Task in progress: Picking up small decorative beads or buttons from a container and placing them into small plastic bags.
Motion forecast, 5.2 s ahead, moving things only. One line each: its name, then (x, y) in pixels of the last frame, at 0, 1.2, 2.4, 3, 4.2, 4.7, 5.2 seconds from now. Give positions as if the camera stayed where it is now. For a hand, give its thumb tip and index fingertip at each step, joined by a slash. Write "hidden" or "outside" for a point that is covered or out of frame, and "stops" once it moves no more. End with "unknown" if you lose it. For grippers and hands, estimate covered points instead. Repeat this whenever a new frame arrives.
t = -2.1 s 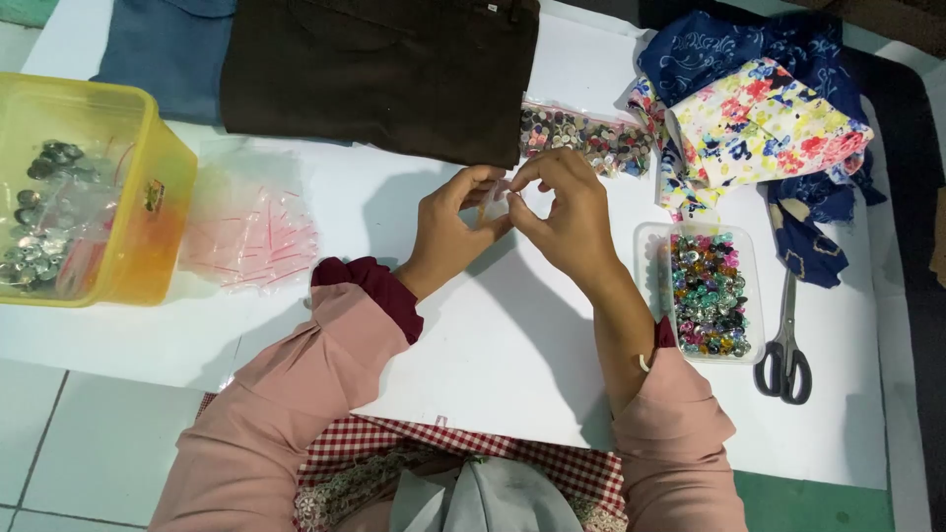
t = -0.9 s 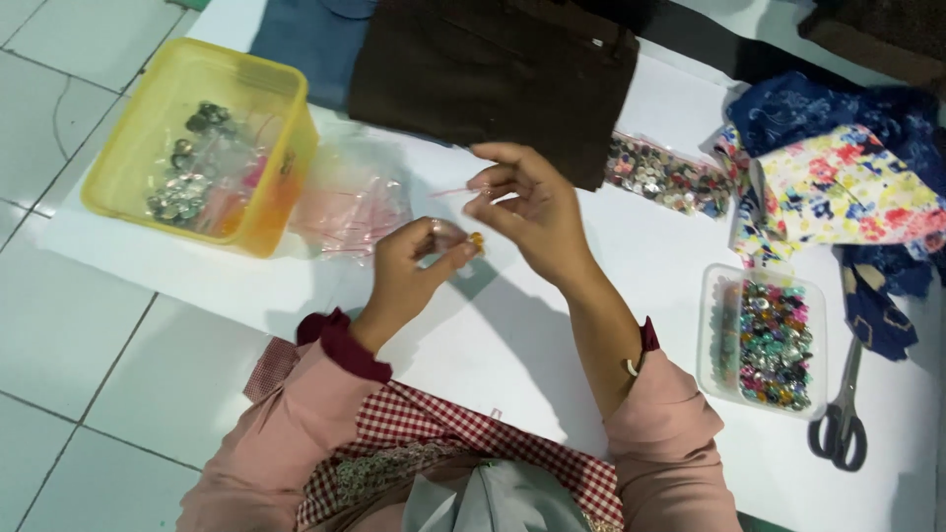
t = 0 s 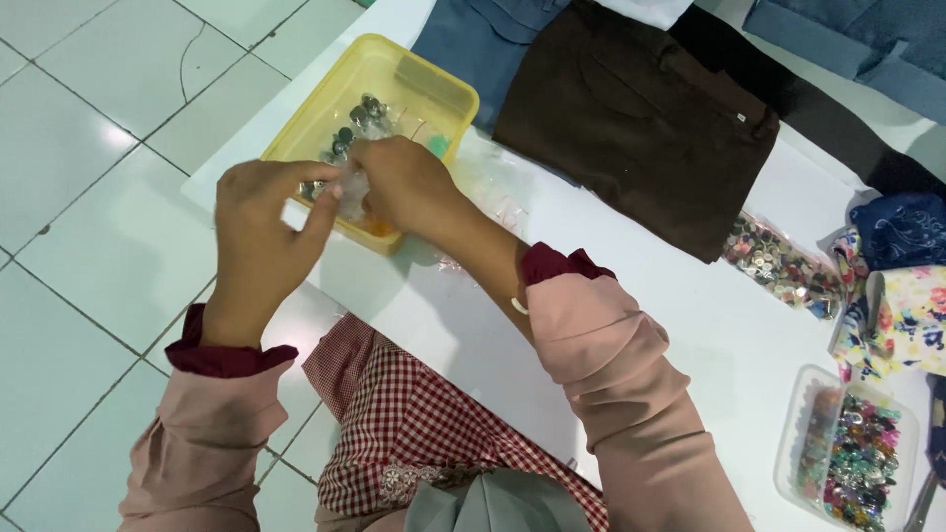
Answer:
teal button: hidden hidden hidden (833, 419) (701, 312) stops
left hand: (334, 187)/(339, 176) (682, 318)/(682, 311) (865, 459)/(869, 455) (833, 433)/(857, 425) (708, 334)/(712, 308) (804, 433)/(822, 432) (836, 462)/(841, 452)
right hand: (373, 207)/(363, 177) (694, 303)/(695, 288) (882, 486)/(886, 468) (896, 460)/(911, 446) (728, 339)/(736, 312) (882, 471)/(889, 452) (862, 475)/(877, 467)

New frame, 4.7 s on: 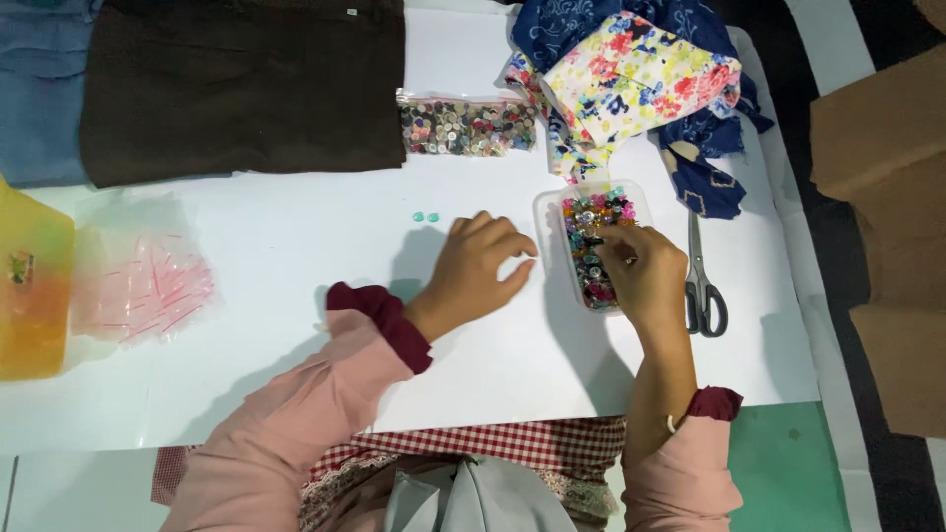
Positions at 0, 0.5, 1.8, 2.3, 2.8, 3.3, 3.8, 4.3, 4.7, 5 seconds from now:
teal button: hidden hidden (439, 241) (428, 224) stops
teal button: hidden hidden hidden hidden hidden hidden hidden hidden (504, 234) (419, 232)
left hand: (526, 264)/(531, 256) (584, 264)/(584, 254) (413, 241)/(411, 239) (409, 235)/(409, 221) (434, 236)/(432, 221) (571, 248)/(583, 229) (578, 235)/(580, 235) (591, 248)/(604, 232) (497, 241)/(513, 221) (419, 237)/(425, 213)
right hand: (608, 250)/(599, 233) (606, 261)/(609, 248) (447, 250)/(443, 241) (441, 234)/(438, 220) (464, 224)/(458, 209) (637, 228)/(625, 219) (623, 240)/(619, 223) (619, 238)/(614, 230) (562, 228)/(556, 214) (464, 244)/(457, 224)

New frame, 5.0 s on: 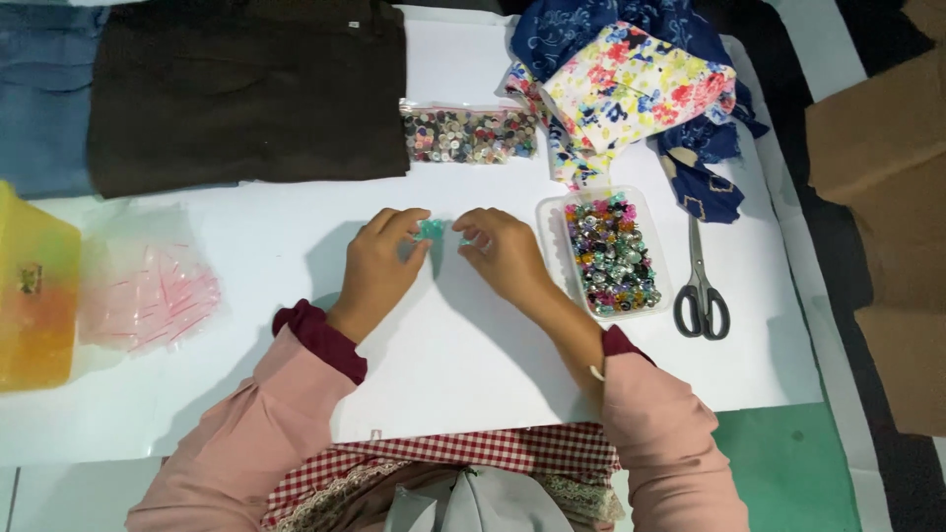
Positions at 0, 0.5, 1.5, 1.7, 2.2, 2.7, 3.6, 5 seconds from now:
teal button: (460, 238) (435, 239) (439, 239) (440, 239) (440, 239) (440, 239) hidden hidden
teal button: hidden hidden hidden hidden hidden hidden (468, 248) (425, 248)
teal button: hidden hidden hidden hidden hidden hidden (501, 243) (441, 245)
left hand: (421, 242)/(427, 218) (417, 252)/(413, 216) (493, 256)/(505, 240) (554, 263)/(566, 250) (587, 241)/(585, 252) (580, 249)/(579, 262) (467, 256)/(471, 245) (156, 304)/(133, 286)
right hand: (466, 248)/(459, 229) (442, 246)/(438, 217) (543, 238)/(542, 210) (609, 250)/(604, 229) (621, 270)/(618, 258) (612, 267)/(611, 250) (505, 252)/(500, 237) (271, 287)/(248, 280)

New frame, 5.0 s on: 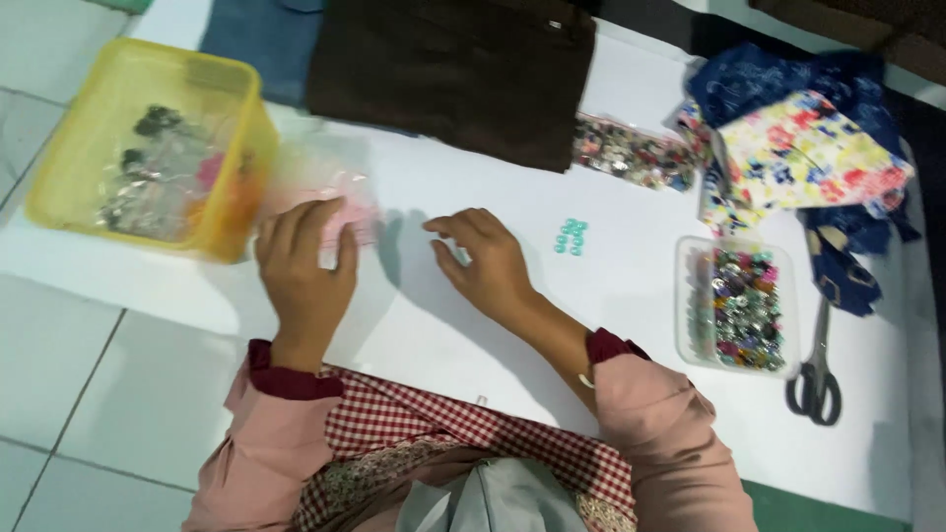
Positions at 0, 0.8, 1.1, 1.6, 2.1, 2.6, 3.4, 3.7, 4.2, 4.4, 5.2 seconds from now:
small clear zip bag for teal buttons: hidden (273, 245) (286, 228) (541, 192) (581, 192) (577, 193) (565, 190) stops
left hand: (346, 224)/(343, 202) (280, 259)/(250, 224) (290, 242)/(259, 224) (537, 195)/(544, 189) (578, 189)/(568, 197) (602, 226)/(591, 171) (584, 203)/(572, 165) stops
right hand: (440, 241)/(428, 228) (285, 223)/(251, 206) (294, 211)/(268, 198) (554, 189)/(572, 140) (597, 194)/(599, 186) (589, 209)/(583, 197) (591, 220)/(580, 210) (587, 221)/(576, 210) (583, 217)/(586, 201) (601, 179)/(610, 163) (594, 231)/(584, 217)

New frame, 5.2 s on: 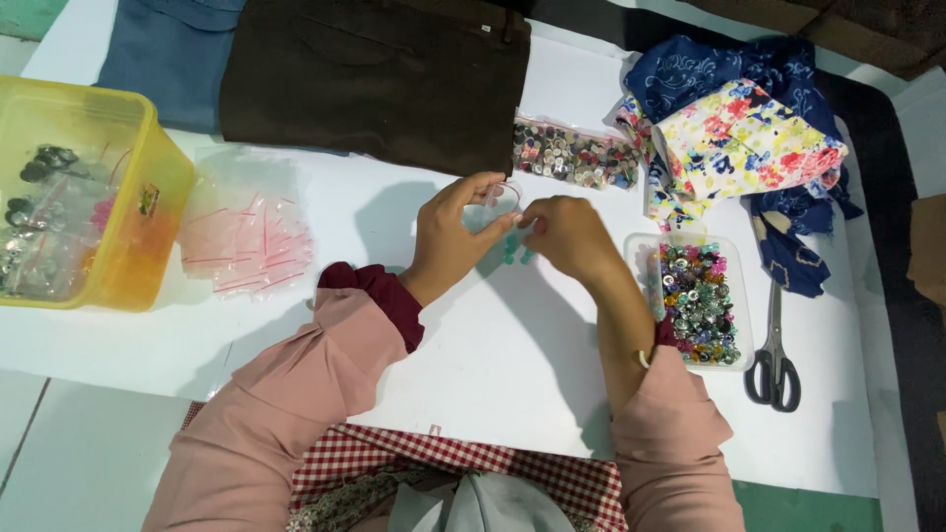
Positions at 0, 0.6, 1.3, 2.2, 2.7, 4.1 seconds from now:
right hand: (535, 238)/(525, 224) (525, 237)/(516, 227) (511, 202)/(519, 182) (528, 262)/(527, 254) (530, 209)/(531, 191) (528, 242)/(525, 226)

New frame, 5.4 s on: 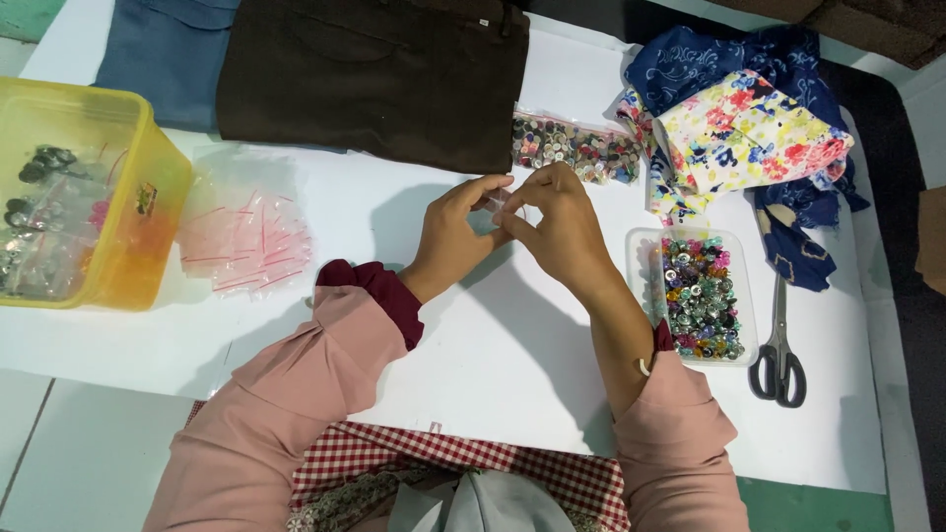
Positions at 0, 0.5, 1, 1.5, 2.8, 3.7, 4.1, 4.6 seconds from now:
small clear zip bag for teal buttons: (500, 208) (496, 221) (394, 264) (117, 203) hidden hidden hidden hidden
left hand: (522, 228)/(511, 181) (510, 238)/(502, 227) (404, 276)/(397, 261) (99, 263)/(10, 226) (95, 199)/(95, 192) (555, 254)/(570, 241) (673, 302)/(686, 289) (683, 318)/(689, 305)
right hand: (507, 215)/(507, 211) (504, 202)/(507, 189) (395, 232)/(393, 209) (136, 202)/(146, 202) (153, 137)/(146, 156) (628, 265)/(627, 249) (730, 311)/(724, 293) (711, 340)/(716, 311)

